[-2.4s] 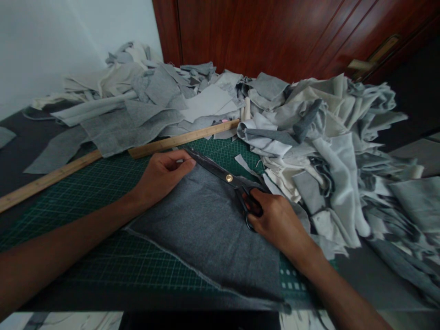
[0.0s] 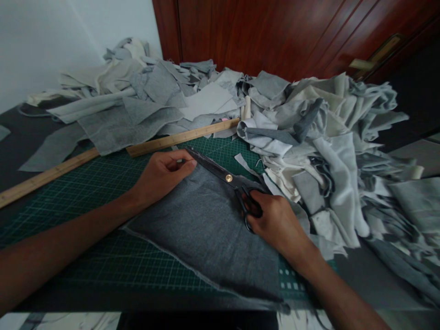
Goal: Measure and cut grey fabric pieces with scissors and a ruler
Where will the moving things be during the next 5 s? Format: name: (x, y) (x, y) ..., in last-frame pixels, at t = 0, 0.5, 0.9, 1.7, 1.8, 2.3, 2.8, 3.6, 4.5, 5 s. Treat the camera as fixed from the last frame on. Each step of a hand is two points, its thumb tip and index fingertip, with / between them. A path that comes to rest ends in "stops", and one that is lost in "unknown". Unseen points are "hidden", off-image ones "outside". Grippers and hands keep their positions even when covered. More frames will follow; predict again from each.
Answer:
left hand: (197, 165)/(193, 173) (197, 164)/(201, 162) (196, 165)/(196, 168) (196, 166)/(196, 169) (197, 166)/(200, 167) (197, 167)/(202, 167) (196, 166)/(202, 166) (197, 166)/(195, 174) stops
right hand: (253, 212)/(252, 213) (252, 208)/(253, 210) (252, 208)/(254, 211) (252, 212)/(249, 207) (251, 212)/(250, 209) (253, 213)/(252, 214) (255, 214)/(252, 214) (254, 215)/(251, 216) (253, 214)/(250, 215) (247, 218)/(249, 216)

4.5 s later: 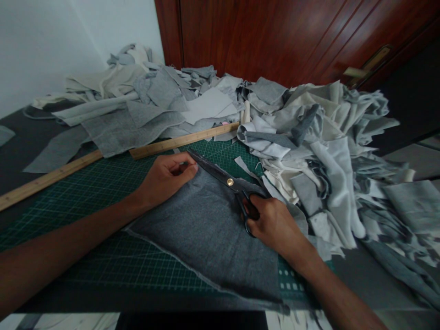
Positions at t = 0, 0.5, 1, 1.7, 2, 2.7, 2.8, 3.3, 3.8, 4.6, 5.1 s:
black tailor's scissors: (231, 183) (232, 183) (230, 185) (232, 182) (232, 183) (233, 184) (233, 185) (231, 185) (230, 185) (234, 180) (241, 175)
left hand: (198, 168)/(193, 176) (196, 164)/(194, 175) (199, 165)/(202, 168) (197, 163)/(203, 166) (197, 164)/(198, 171) (198, 166)/(196, 176) (198, 166)/(200, 173) (198, 165)/(204, 167) (198, 165)/(204, 169) (200, 166)/(201, 173) (198, 164)/(200, 179)
right hand: (252, 216)/(250, 216) (247, 219)/(249, 217) (245, 220)/(247, 217) (247, 218)/(249, 217) (249, 218)/(248, 216) (254, 219)/(252, 219) (252, 220)/(252, 220) (248, 220)/(248, 218) (249, 222)/(248, 221) (246, 216)/(251, 219) (246, 209)/(254, 214)

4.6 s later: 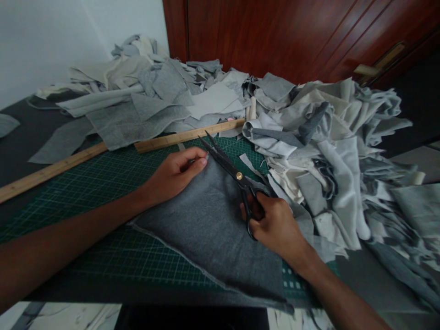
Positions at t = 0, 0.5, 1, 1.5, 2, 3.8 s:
black tailor's scissors: (239, 177) (246, 172) (235, 181) (242, 174) (238, 173) (239, 178)
left hand: (206, 161)/(207, 168) (205, 159)/(205, 174) (205, 169)/(202, 178) (204, 162)/(186, 185) (203, 156)/(191, 176) unknown
right hand: (250, 213)/(255, 216) (251, 206)/(259, 212) (253, 216)/(258, 216) (254, 207)/(257, 209) (248, 206)/(253, 209) (250, 211)/(253, 206)

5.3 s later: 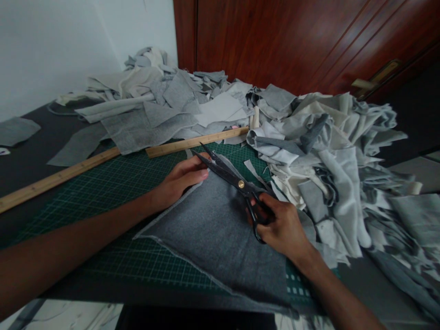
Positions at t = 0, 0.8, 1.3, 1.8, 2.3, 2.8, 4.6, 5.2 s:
black tailor's scissors: (241, 185) (240, 186) (240, 185) (241, 185) (262, 168) (271, 161) (281, 160) (283, 159)
dark grey fabric piece: (221, 237) (221, 236) (221, 235) (222, 235) (224, 232) hidden (220, 223) (220, 223)
wooden ruler: (58, 178) (58, 178) (58, 178) (58, 178) (58, 178) (58, 178) (58, 178) (134, 180)
left hand: (212, 173)/(216, 173) (211, 174)/(214, 177) (211, 173)/(213, 175) (214, 173)/(218, 173) (210, 173)/(207, 174) unknown
right hand: (257, 218)/(258, 218) (258, 216)/(256, 215) (259, 216)/(255, 215) (260, 216)/(260, 220) (266, 198)/(268, 202) (277, 191)/(276, 187) (293, 186)/(288, 175) (292, 185)/(287, 175)

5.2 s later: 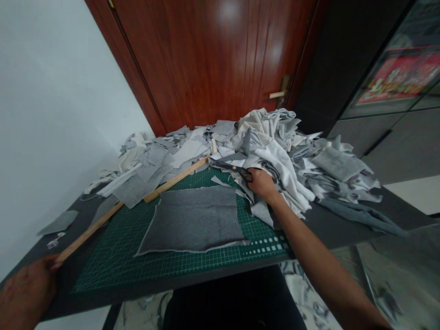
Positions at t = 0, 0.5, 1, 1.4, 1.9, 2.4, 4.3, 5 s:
black tailor's scissors: (234, 168) (235, 169) (235, 169) (234, 171) (220, 181) stops
wooden ruler: (138, 218) (161, 211) (200, 203) (200, 204) (191, 213) (185, 216) (190, 215) (189, 212)
pink tailor's chalk: hidden hidden hidden hidden hidden hidden (191, 160) (197, 193)
right hand: (251, 181)/(247, 176) (251, 182)/(247, 176) (251, 181)/(247, 175) (252, 185)/(246, 179) (236, 191)/(230, 184) (191, 241)/(185, 246) (186, 160)/(188, 161) (193, 197)/(197, 195)

